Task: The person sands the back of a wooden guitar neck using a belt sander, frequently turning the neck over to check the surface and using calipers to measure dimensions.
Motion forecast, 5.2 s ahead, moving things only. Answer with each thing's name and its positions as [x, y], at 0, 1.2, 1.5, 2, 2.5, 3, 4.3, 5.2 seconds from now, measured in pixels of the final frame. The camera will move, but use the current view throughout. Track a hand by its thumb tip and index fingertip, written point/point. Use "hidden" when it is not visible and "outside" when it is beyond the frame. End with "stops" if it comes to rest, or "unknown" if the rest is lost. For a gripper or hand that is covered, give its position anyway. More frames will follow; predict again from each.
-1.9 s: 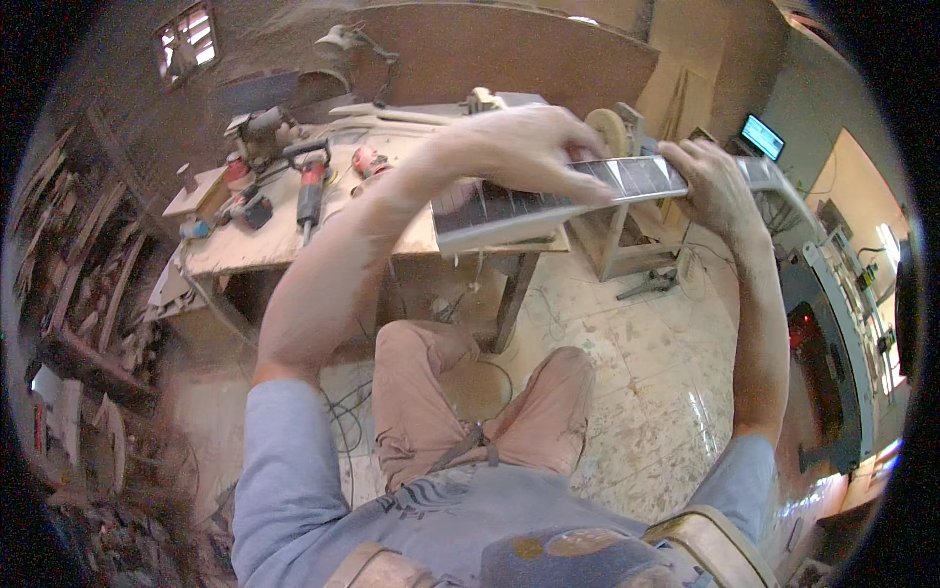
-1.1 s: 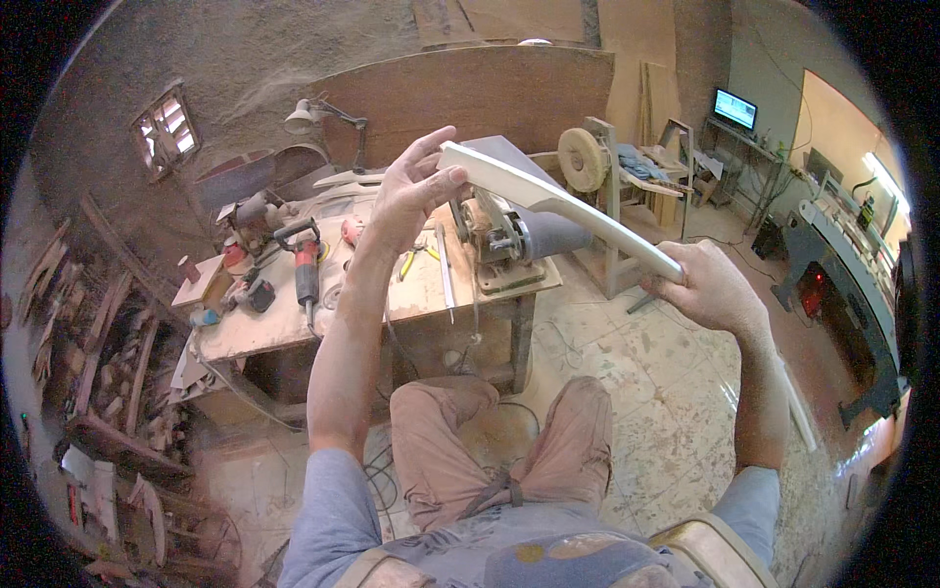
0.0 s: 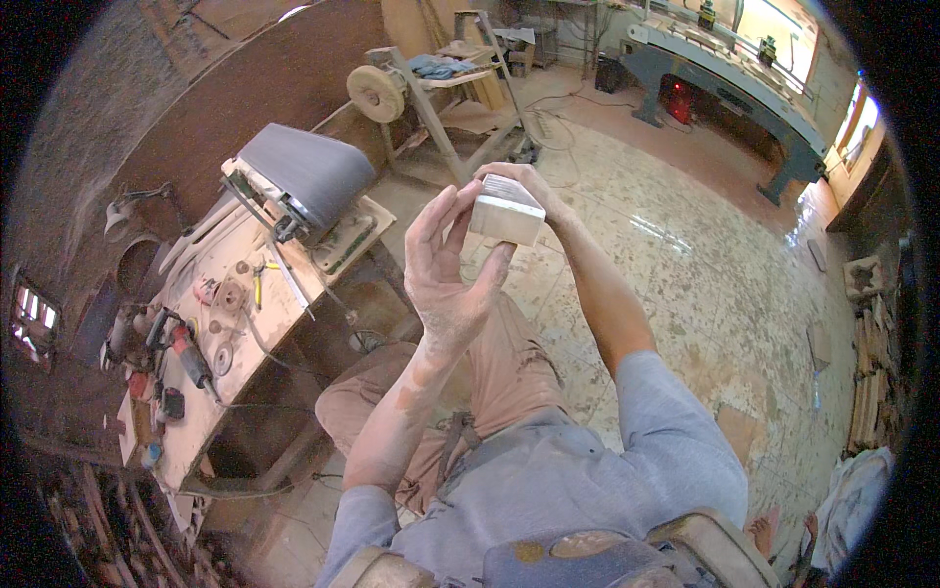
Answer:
wooden guitar neck with dark inlaid fretboard: [507, 203] [397, 128] [389, 117] [384, 111] [380, 115] [380, 113] [381, 108] [383, 116]
left hand: [513, 252]/[447, 187] [261, 169]/[241, 129] [265, 132]/[276, 122] [271, 120]/[281, 118] [267, 121]/[273, 122] stops
right hand: [490, 192]/[479, 181] [452, 153]/[407, 94] [453, 129]/[387, 87] [446, 120]/[375, 85] [432, 123]/[365, 89] [431, 121]/[369, 88] [437, 115]/[378, 83] [436, 125]/[372, 90]

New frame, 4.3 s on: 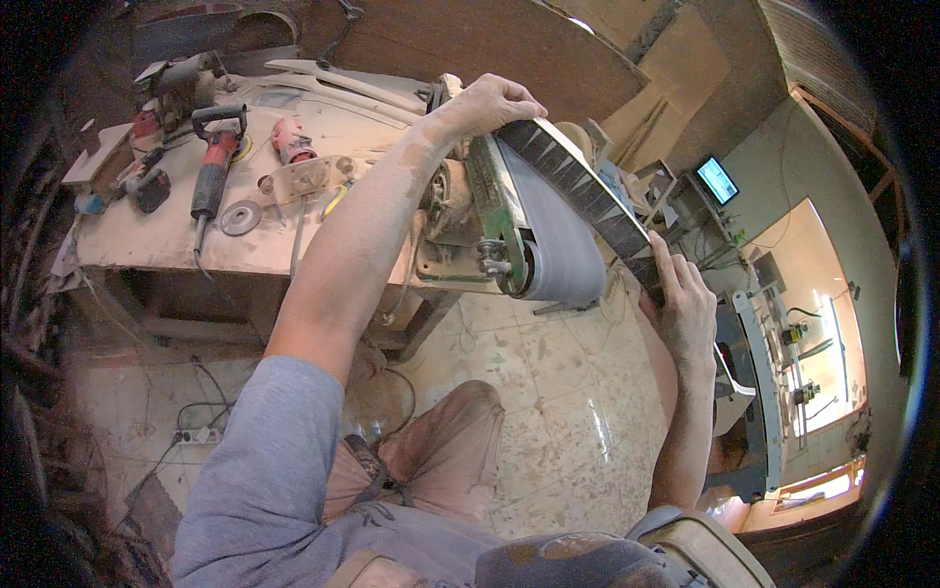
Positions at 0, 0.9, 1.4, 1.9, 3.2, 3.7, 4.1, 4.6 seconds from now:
right hand: [646, 293]/[658, 233] [640, 301]/[652, 234] [641, 307]/[655, 238] [647, 291]/[657, 233] [647, 286]/[649, 235] [648, 291]/[652, 237] [646, 307]/[657, 242] [653, 270]/[651, 226]

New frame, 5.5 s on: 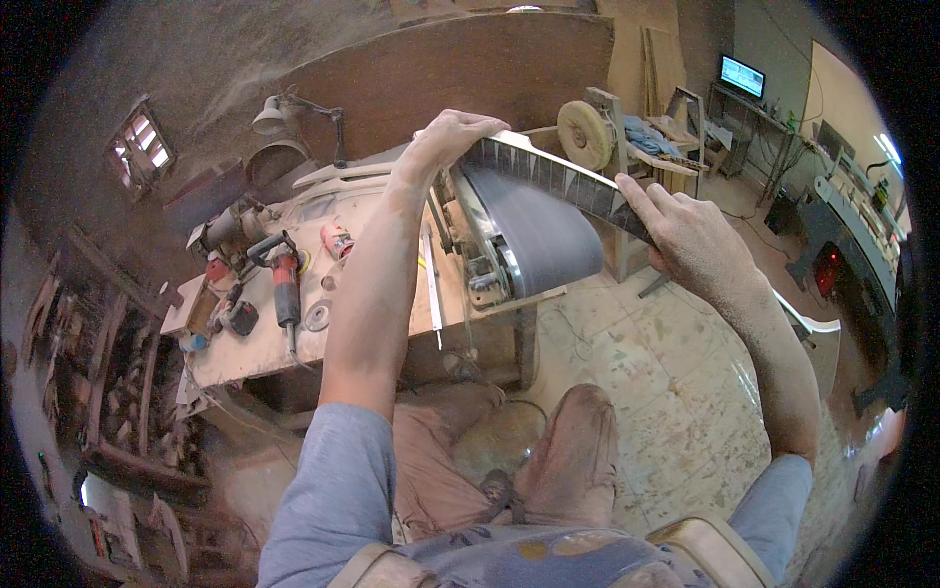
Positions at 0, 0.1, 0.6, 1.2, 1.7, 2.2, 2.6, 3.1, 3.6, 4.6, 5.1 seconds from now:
wooden guitar neck with dark inlaid fretboard: [611, 204] [612, 203] [611, 202] [615, 201] [621, 200] [638, 194] [619, 191] [638, 212] [614, 185] [626, 228] [606, 233]
left hand: [498, 127]/[501, 128] [499, 128]/[502, 130] [495, 128]/[500, 130] [503, 128]/[511, 130] [506, 126]/[515, 128] [512, 128]/[512, 130] [491, 135]/[492, 132] [523, 137]/[522, 136] [508, 126]/[507, 127] stops
right hand: [658, 235]/[632, 177] [659, 236]/[631, 177] [663, 229]/[631, 174] [667, 228]/[635, 176] [669, 223]/[637, 175] [690, 227]/[654, 171] [672, 219]/[632, 168] [699, 261]/[662, 188] [678, 236]/[636, 166] [730, 377]/[715, 257] [772, 475]/[768, 409]

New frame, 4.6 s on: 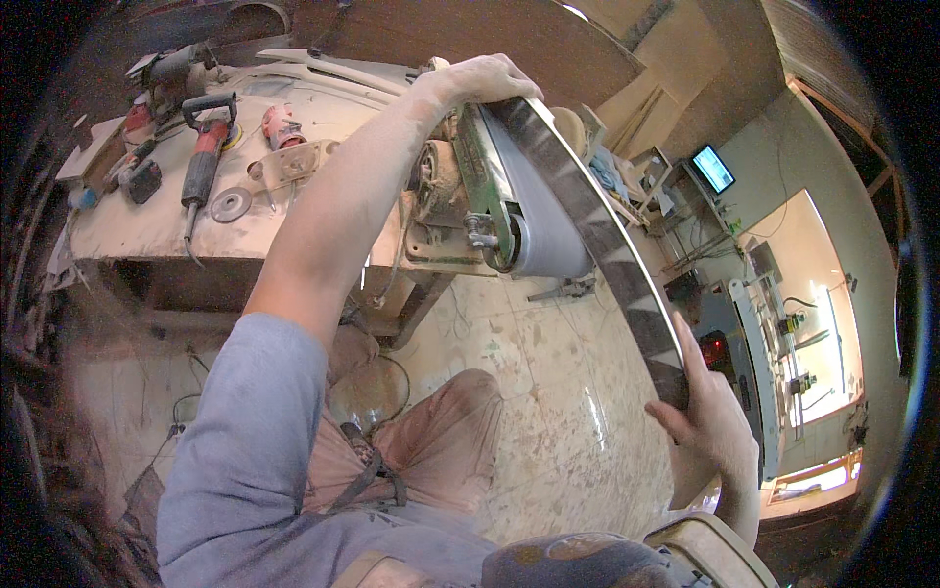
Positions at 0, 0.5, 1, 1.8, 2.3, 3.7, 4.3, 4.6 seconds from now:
wooden guitar neck with dark inlaid fretboard: [614, 253] [602, 250] [601, 246] [549, 179] [621, 258] [582, 162] [426, 205] [347, 198]
left hand: [535, 97]/[537, 99] [539, 102]/[536, 101] [472, 88]/[521, 79] [444, 64]/[488, 53] [523, 127]/[560, 127] outside [315, 33]/[351, 39] [313, 61]/[351, 67]
right hand: [659, 410]/[685, 314] [682, 495]/[688, 444] [676, 423]/[686, 380] [620, 280]/[619, 240] [702, 451]/[717, 413] [647, 315]/[636, 302] [528, 377]/[505, 371] [464, 419]/[440, 343]

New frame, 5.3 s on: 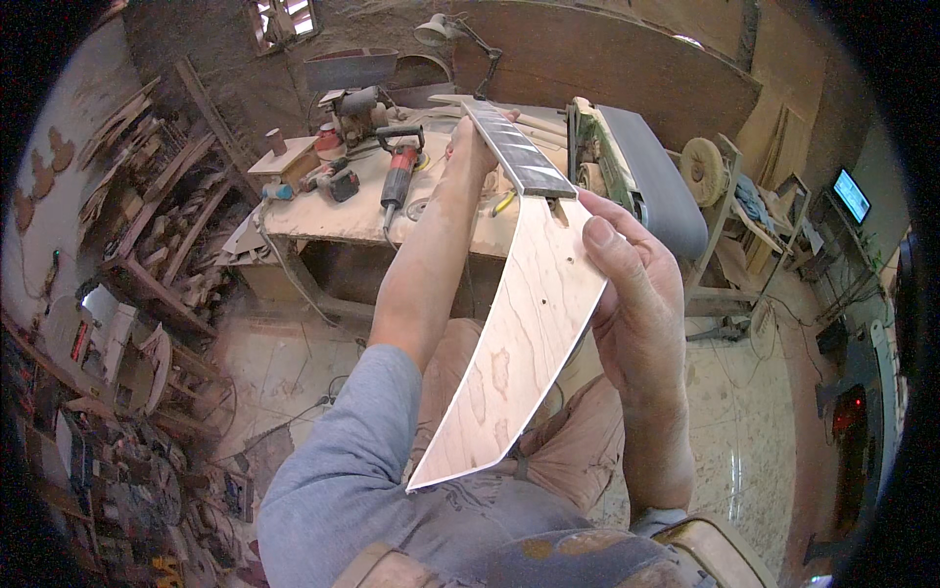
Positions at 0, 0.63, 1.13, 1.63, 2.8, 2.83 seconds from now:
wooden guitar neck with dark inlaid fretboard: [521, 159] [545, 196] [581, 220] [612, 222] [735, 241] [734, 239]
left hand: [502, 103]/[509, 110] [464, 88]/[488, 99] [515, 88]/[523, 93] [528, 83]/[541, 87] [650, 123]/[652, 123] [650, 123]/[652, 122]
right hand: [597, 222]/[569, 199] [617, 303]/[604, 294] [623, 381]/[617, 370] [647, 405]/[650, 386] [805, 412]/[833, 403] [805, 410]/[833, 400]

